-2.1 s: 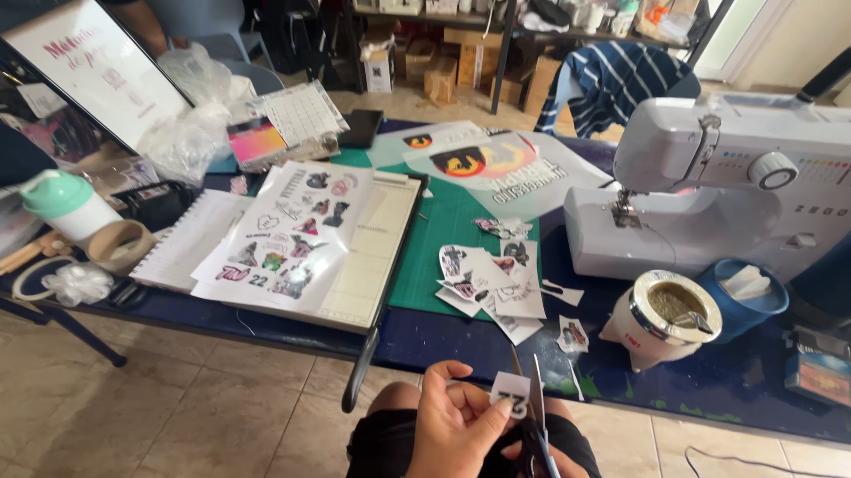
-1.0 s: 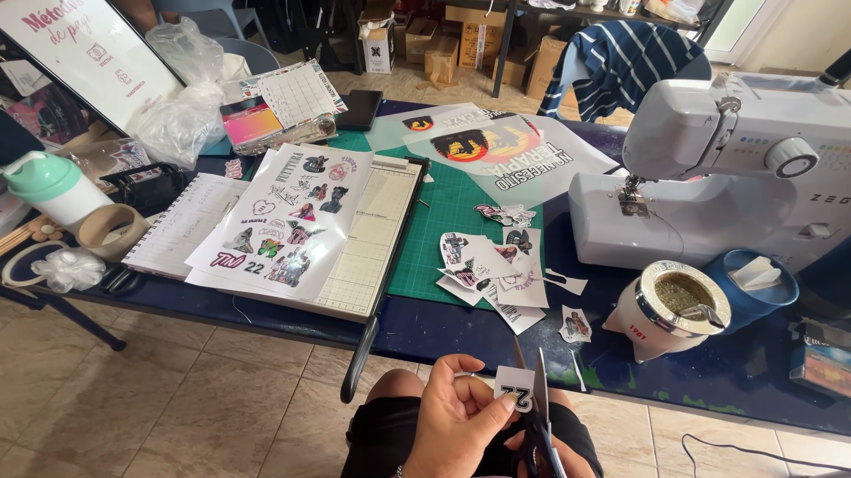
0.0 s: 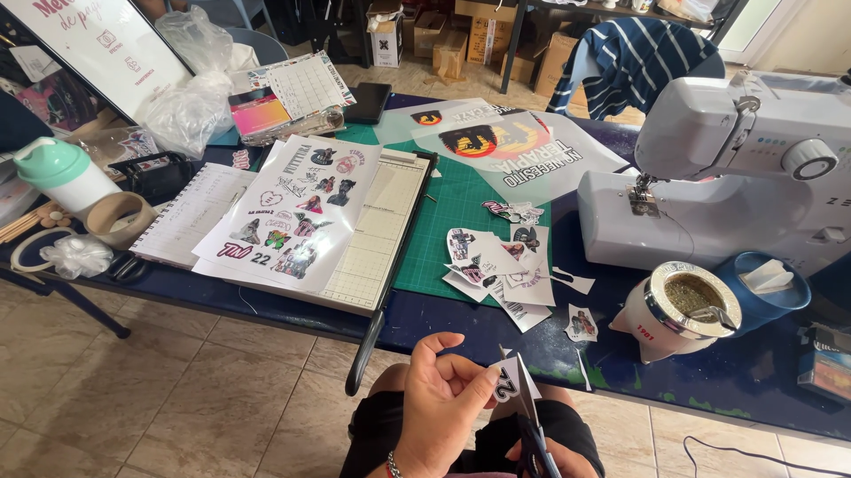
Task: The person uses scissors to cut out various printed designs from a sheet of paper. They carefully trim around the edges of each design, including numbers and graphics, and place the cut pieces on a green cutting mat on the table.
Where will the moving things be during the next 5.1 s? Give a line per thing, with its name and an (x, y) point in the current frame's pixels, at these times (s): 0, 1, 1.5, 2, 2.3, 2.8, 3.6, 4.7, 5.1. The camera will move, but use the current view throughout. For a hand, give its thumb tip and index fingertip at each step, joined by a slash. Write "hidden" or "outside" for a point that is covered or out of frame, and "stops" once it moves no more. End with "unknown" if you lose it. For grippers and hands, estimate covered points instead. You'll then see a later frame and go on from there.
number 22 paper cutout: (508, 381) (503, 380) (501, 376) (506, 375) (511, 384) (514, 386) (522, 395) (520, 398) (516, 390)
left hand: (495, 371)/(465, 343) (491, 369)/(461, 337) (498, 379)/(470, 342) (498, 376)/(502, 361) (513, 384)/(511, 373) (518, 386)/(512, 378) (525, 393)/(510, 388) (523, 397)/(509, 391) (513, 387)/(510, 383)
right hand: (521, 473)/(510, 457) outside/(510, 461) outside/(512, 465) (515, 461)/(498, 451) (517, 462)/(504, 448) (508, 441)/(501, 430) (524, 418)/(512, 419) (525, 453)/(502, 433) (514, 468)/(506, 454)

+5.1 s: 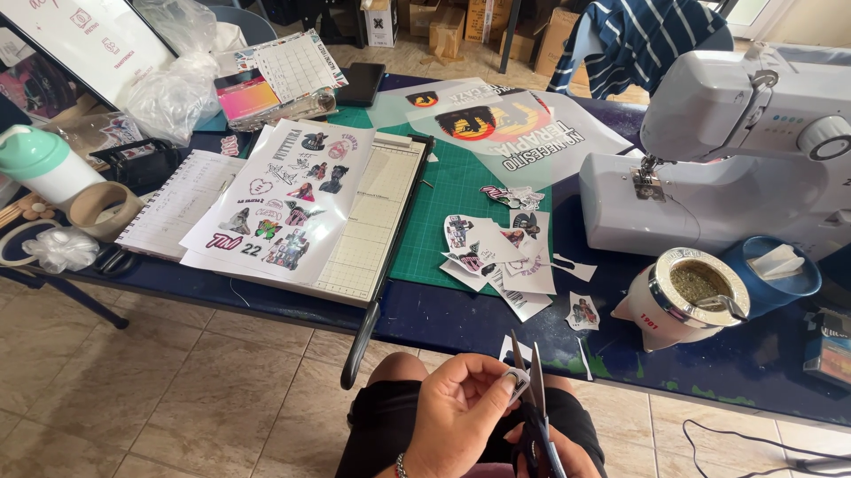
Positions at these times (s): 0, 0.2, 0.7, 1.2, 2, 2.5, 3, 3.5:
number 22 paper cutout: (516, 382) (513, 381) (507, 377) (501, 372) (507, 381) (502, 378) (511, 383) (519, 384)
left hand: (514, 380)/(510, 374) (508, 377)/(508, 372) (502, 372)/(499, 367) (502, 374)/(492, 355) (505, 385)/(480, 352) (499, 378)/(478, 353) (513, 391)/(512, 373) (518, 390)/(514, 378)

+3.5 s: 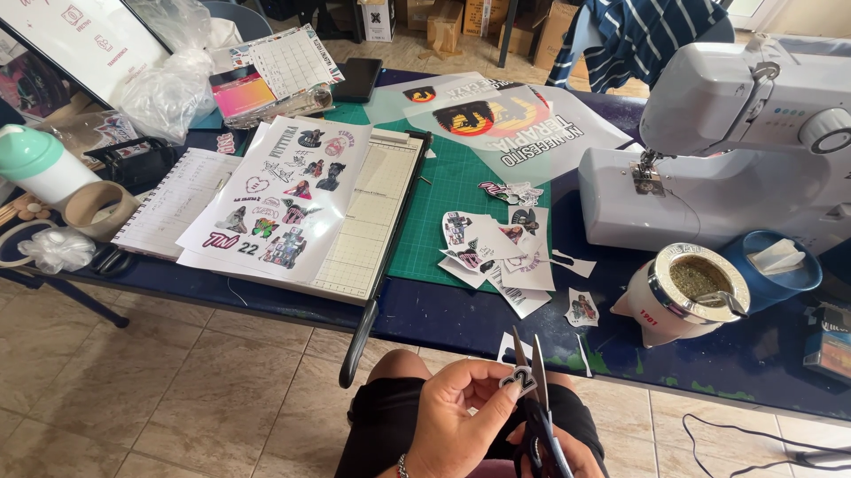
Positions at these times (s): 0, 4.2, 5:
paper cutout with red and black figure: (582, 308) (507, 370) (515, 378)
left hand: (518, 387)/(514, 375) (510, 370)/(506, 344) (519, 384)/(514, 359)
right hand: (520, 460)/(513, 442) (507, 432)/(496, 421) (518, 443)/(506, 431)

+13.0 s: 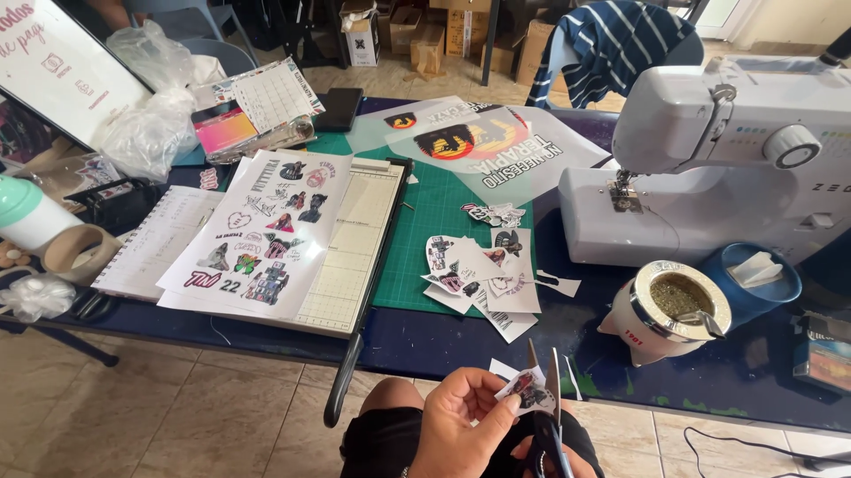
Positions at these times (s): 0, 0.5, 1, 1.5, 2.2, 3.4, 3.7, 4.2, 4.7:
dark-handled scissors: (548, 422) (545, 426) (534, 429) (529, 431) hidden (549, 431) (548, 430) (541, 429) (539, 428)
paper cutout with red and black figure: (529, 392) (522, 390) (506, 392) (501, 393) (527, 405) (531, 409) (523, 402) (512, 399) (505, 395)
left hand: (516, 396)/(507, 391) (506, 390)/(500, 381) (489, 377)/(491, 363) (490, 379)/(489, 369) (513, 405)/(508, 393) (515, 407)/(506, 402) (502, 396)/(501, 392) (492, 386)/(494, 382) (514, 405)/(492, 368)
right hand: (520, 454)/(514, 461) (523, 459)/(516, 463) outside/(513, 470) outside/(510, 470) unknown

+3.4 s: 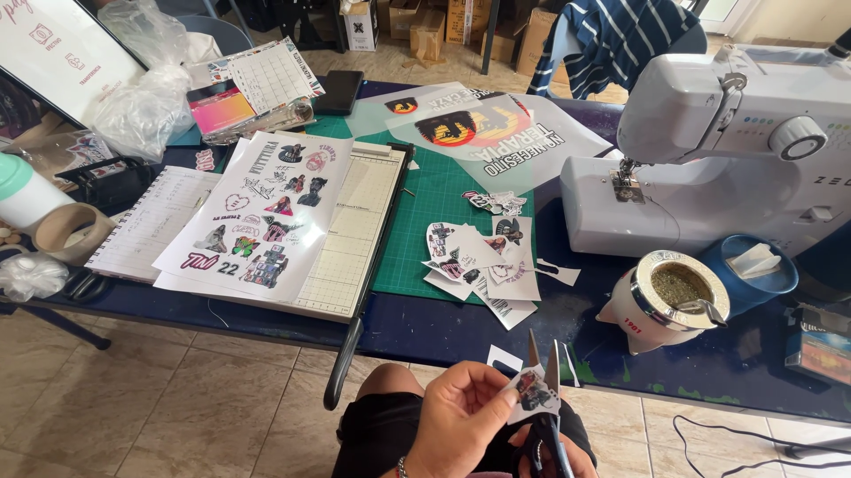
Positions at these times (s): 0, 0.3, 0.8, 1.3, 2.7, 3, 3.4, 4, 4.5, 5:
paper cutout with red and black figure: (533, 394) (526, 388) (515, 385) (508, 381) (501, 365) (499, 363) (504, 368) (513, 376) (513, 375) (507, 365)
left hand: (517, 393)/(509, 388) (506, 381)/(504, 377) (496, 371)/(498, 368) (517, 390)/(495, 355) (507, 382)/(493, 357) (501, 378)/(488, 350) (509, 385)/(494, 361) (516, 391)/(505, 367) (514, 391)/(506, 367) (503, 382)/(493, 359)
right hand: (534, 447)/(511, 446) (531, 447)/(512, 447) (523, 452)/(513, 448) (522, 452)/(512, 450) (518, 466)/(512, 454) (522, 464)/(512, 453) (518, 461)/(505, 449) (526, 476)/(503, 429) outside/(507, 435) outside/(507, 443)

